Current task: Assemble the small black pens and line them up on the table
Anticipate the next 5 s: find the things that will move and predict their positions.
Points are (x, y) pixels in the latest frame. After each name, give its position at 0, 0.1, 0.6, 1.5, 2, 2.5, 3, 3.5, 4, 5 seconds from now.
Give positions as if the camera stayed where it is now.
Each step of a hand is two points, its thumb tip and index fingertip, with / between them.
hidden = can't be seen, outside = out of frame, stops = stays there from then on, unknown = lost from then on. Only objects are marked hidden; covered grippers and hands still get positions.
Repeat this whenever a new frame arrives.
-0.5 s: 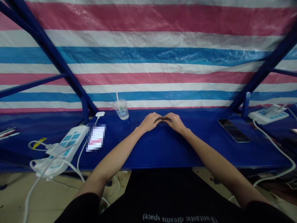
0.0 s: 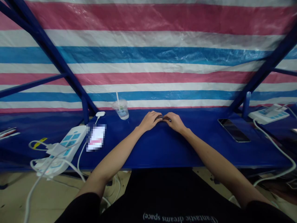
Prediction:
left hand: (162, 119)/(162, 116) (161, 118)/(161, 117) (161, 119)/(161, 116) (161, 119)/(161, 119) (161, 119)/(162, 119) (161, 119)/(162, 119) (161, 117)/(160, 117) (158, 115)/(158, 115) (159, 115)/(158, 115) (153, 114)/(156, 114)
right hand: (164, 120)/(163, 119) (164, 119)/(164, 119) (164, 119)/(163, 120) (165, 120)/(164, 120) (164, 120)/(164, 119) (165, 119)/(165, 119) (164, 116)/(166, 117) (178, 104)/(168, 111) (177, 104)/(170, 112) (169, 113)/(169, 113)

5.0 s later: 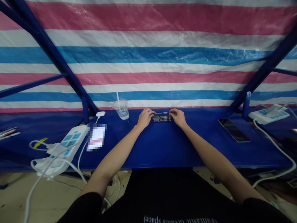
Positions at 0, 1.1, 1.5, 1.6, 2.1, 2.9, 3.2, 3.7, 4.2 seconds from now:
left hand: (153, 114)/(156, 114) (155, 115)/(156, 116) (155, 115)/(156, 115) (155, 114)/(156, 114) (161, 118)/(161, 117) (161, 117)/(162, 119) (162, 118)/(162, 116) (161, 117)/(161, 117) (161, 118)/(162, 119)
right hand: (169, 113)/(169, 112) (169, 115)/(168, 114) (167, 116)/(166, 114) (165, 118)/(165, 117) (163, 122)/(163, 122) (164, 119)/(163, 119) stops

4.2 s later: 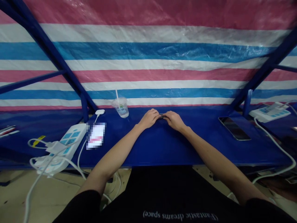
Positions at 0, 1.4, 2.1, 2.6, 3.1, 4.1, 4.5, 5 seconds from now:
left hand: (161, 116)/(162, 117) (161, 117)/(162, 117) (160, 116)/(160, 118) (159, 114)/(159, 114) (157, 112)/(157, 112) (162, 117)/(163, 116) (162, 118)/(163, 117) (162, 118)/(163, 114)
right hand: (164, 117)/(161, 117) (164, 118)/(161, 117) (164, 117)/(162, 117) (167, 114)/(165, 115) (170, 113)/(168, 113) (165, 117)/(164, 118) stops

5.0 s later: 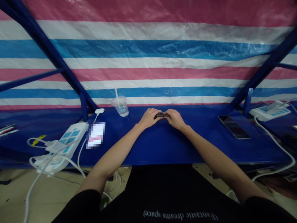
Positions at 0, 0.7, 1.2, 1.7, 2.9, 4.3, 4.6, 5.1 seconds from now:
left hand: (162, 117)/(162, 113) (162, 117)/(161, 114) (161, 116)/(161, 115) (162, 117)/(161, 115) (162, 117)/(161, 115) (157, 111)/(157, 111) stops
right hand: (164, 116)/(164, 116) (165, 116)/(165, 116) (165, 116)/(164, 116) (165, 116)/(164, 116) (165, 117)/(165, 117) (176, 101)/(168, 108) (174, 102)/(171, 109) (171, 106)/(168, 108)

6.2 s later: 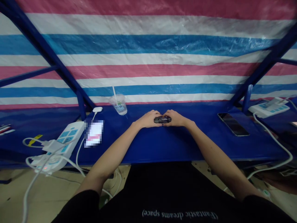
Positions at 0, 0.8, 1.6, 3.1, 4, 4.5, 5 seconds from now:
left hand: (161, 125)/(163, 118) (166, 128)/(163, 114) (164, 127)/(164, 119) (161, 126)/(161, 115) (154, 107)/(159, 107) (152, 108)/(157, 108) (148, 107)/(154, 108)
right hand: (163, 126)/(163, 119) (162, 121)/(159, 115) (161, 126)/(163, 124) (161, 125)/(159, 115) (167, 108)/(165, 108) (161, 125)/(160, 114) (161, 127)/(159, 116)

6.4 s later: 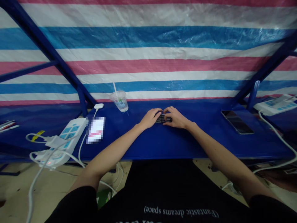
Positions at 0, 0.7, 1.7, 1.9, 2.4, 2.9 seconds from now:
left hand: (161, 112)/(163, 112) (163, 115)/(164, 113) (161, 122)/(163, 113) (161, 123)/(163, 113) (162, 114)/(163, 113) (160, 111)/(158, 116)
right hand: (164, 124)/(166, 121) (165, 123)/(166, 122) (163, 123)/(163, 121) (163, 122)/(164, 122) (167, 113)/(166, 113) (166, 113)/(165, 115)

